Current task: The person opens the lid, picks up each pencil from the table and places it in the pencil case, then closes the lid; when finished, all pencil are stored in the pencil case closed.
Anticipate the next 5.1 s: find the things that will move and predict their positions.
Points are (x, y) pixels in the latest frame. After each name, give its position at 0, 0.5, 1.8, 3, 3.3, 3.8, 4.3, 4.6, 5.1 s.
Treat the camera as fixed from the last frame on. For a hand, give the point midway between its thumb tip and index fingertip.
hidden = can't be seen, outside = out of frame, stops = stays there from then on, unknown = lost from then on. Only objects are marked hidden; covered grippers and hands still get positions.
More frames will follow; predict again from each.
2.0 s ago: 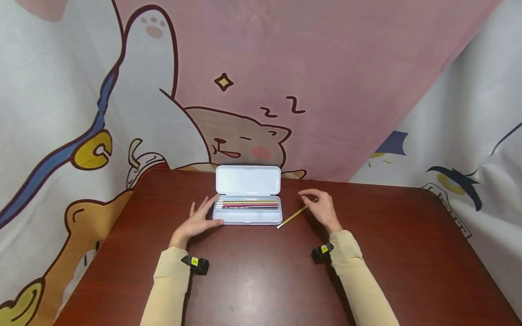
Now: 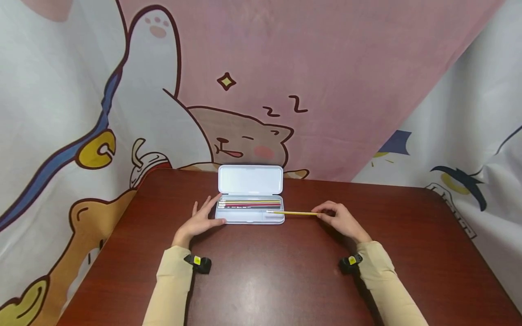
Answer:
yellow pencil: (295, 213) (283, 204) (249, 198) hidden hidden hidden hidden hidden hidden
white pencil case lid: (250, 179) (250, 179) (250, 179) (250, 180) (250, 180) (250, 183) (250, 188) (249, 194) (250, 200)
right hand: (321, 214) (309, 205) (272, 196) (290, 177) (285, 177) (289, 180) (292, 192) (293, 198) (289, 206)

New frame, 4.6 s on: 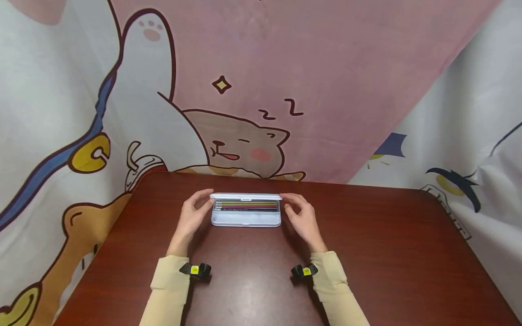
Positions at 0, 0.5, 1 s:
left hand: (218, 196) (219, 205) (221, 211)
right hand: (290, 201) (286, 208) (284, 213)

